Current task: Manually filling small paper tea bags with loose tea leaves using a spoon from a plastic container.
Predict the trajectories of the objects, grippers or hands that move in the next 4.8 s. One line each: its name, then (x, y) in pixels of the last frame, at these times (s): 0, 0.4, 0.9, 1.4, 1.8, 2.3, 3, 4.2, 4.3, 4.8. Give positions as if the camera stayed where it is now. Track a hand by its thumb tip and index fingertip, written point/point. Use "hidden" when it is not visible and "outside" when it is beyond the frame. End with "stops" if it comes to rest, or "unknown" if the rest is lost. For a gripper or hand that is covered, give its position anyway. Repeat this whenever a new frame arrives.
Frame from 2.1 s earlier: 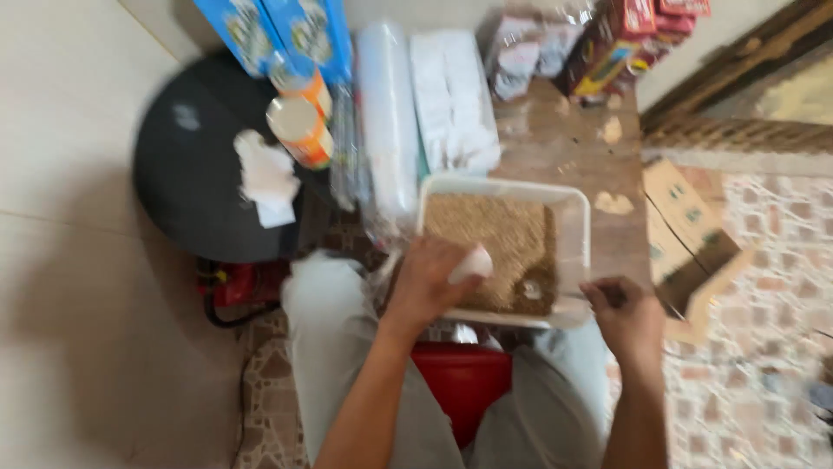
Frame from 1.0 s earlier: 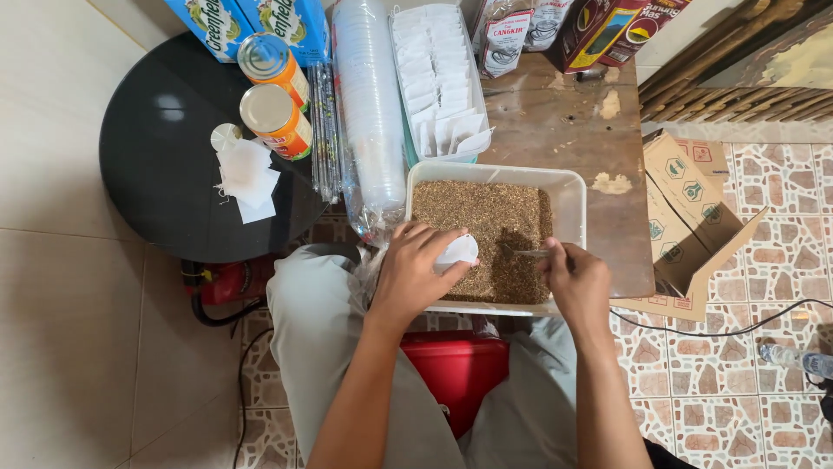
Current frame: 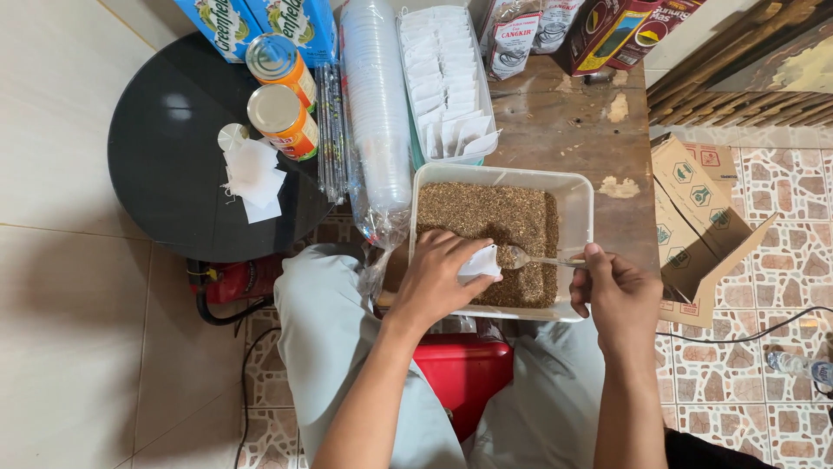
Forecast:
metal spoon: (547, 261) (529, 265) (551, 251) (506, 266) (544, 263) (539, 257) (554, 247) (555, 254) (566, 254) (553, 254)
white paper tea bag: (482, 263) (485, 265) (462, 245) (451, 243) (462, 248) (477, 264) (464, 251) (460, 248) (469, 252) (481, 260)
left hand: (490, 278)/(490, 245) (501, 279)/(497, 246) (473, 259)/(472, 225) (464, 254)/(461, 218) (473, 259)/(469, 220) (491, 278)/(491, 236) (478, 260)/(473, 222) (473, 259)/(467, 217) (481, 264)/(476, 221) (499, 278)/(495, 227)
right hand: (595, 250)/(573, 264) (548, 263)/(542, 282) (601, 251)/(579, 256) (526, 253)/(516, 277) (599, 248)/(580, 263) (589, 243)/(566, 256) (605, 254)/(581, 256) (611, 249)/(587, 258) (618, 247)/(594, 257) (606, 245)/(579, 255)

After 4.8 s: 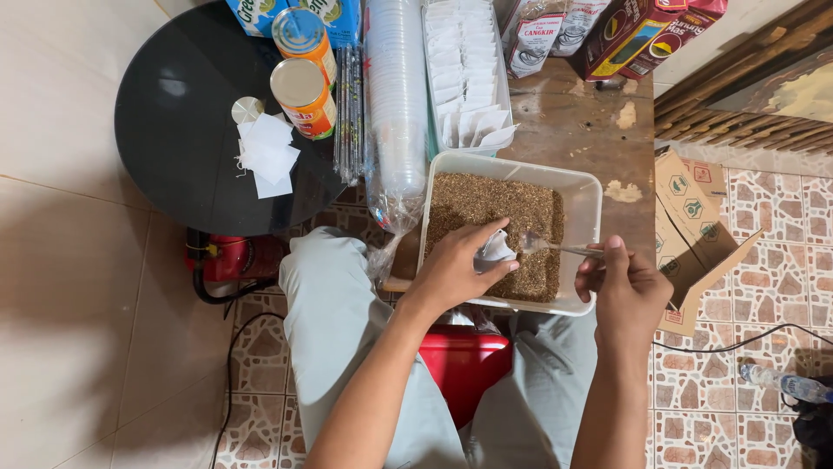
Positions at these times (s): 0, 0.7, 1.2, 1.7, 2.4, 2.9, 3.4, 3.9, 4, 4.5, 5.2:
metal spoon: (564, 248) (579, 247) (574, 275) stops
white paper tea bag: (495, 249) (491, 240) (490, 239) (507, 251) (524, 258) (517, 269) (518, 269) (521, 260) (519, 265) (518, 262) (523, 226)
left hand: (511, 266)/(510, 217) (511, 254)/(506, 211) (507, 251)/(493, 197) (518, 264)/(513, 211) (515, 254)/(517, 248) (514, 249)/(516, 240) (513, 256)/(514, 251) (515, 254)/(515, 249) (514, 254)/(516, 250) (513, 260)/(510, 246) (508, 255)/(502, 229)
right hand: (617, 240)/(590, 249) (637, 245)/(609, 257) (607, 266)/(602, 277) (541, 272)/(561, 260) (541, 260)/(542, 258) (537, 255)/(536, 253) (544, 254)/(545, 251) (540, 252)/(539, 251) (542, 248)/(542, 246) (544, 248)/(545, 245) (545, 224)/(550, 218)

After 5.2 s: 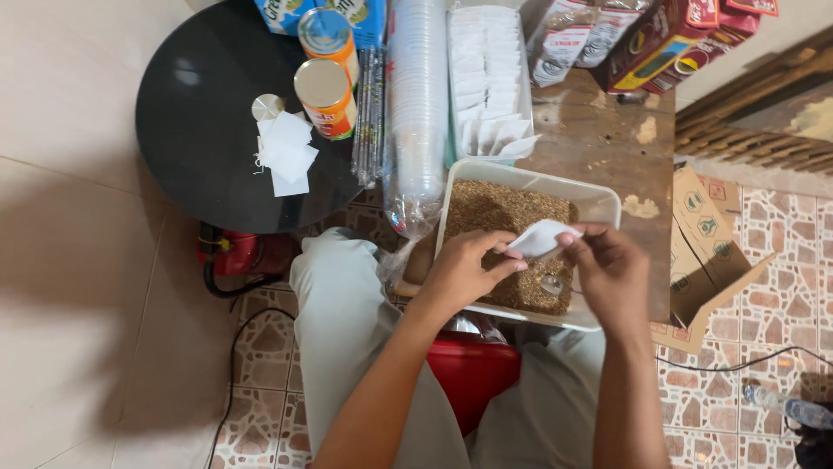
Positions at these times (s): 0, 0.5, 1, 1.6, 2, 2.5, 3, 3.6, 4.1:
white paper tea bag: (540, 238) (544, 142) (569, 103) (522, 146) (516, 150) (492, 147) (499, 147) (492, 154) (489, 147)
left hand: (523, 266)/(519, 241) (472, 217)/(476, 205) (455, 123)/(461, 107) (448, 131)/(464, 131) (459, 124)/(463, 120) (462, 124)/(465, 116) (461, 126)/(464, 121) (463, 134)/(467, 119) (463, 127)/(467, 101)
right hand: (562, 237)/(568, 231) (564, 139)/(568, 133) (589, 98)/(591, 93) (549, 139)/(536, 136) (537, 152)/(531, 145) (511, 152)/(500, 124) (511, 148)/(505, 137) (505, 158)/(504, 147) (509, 148)/(508, 137)

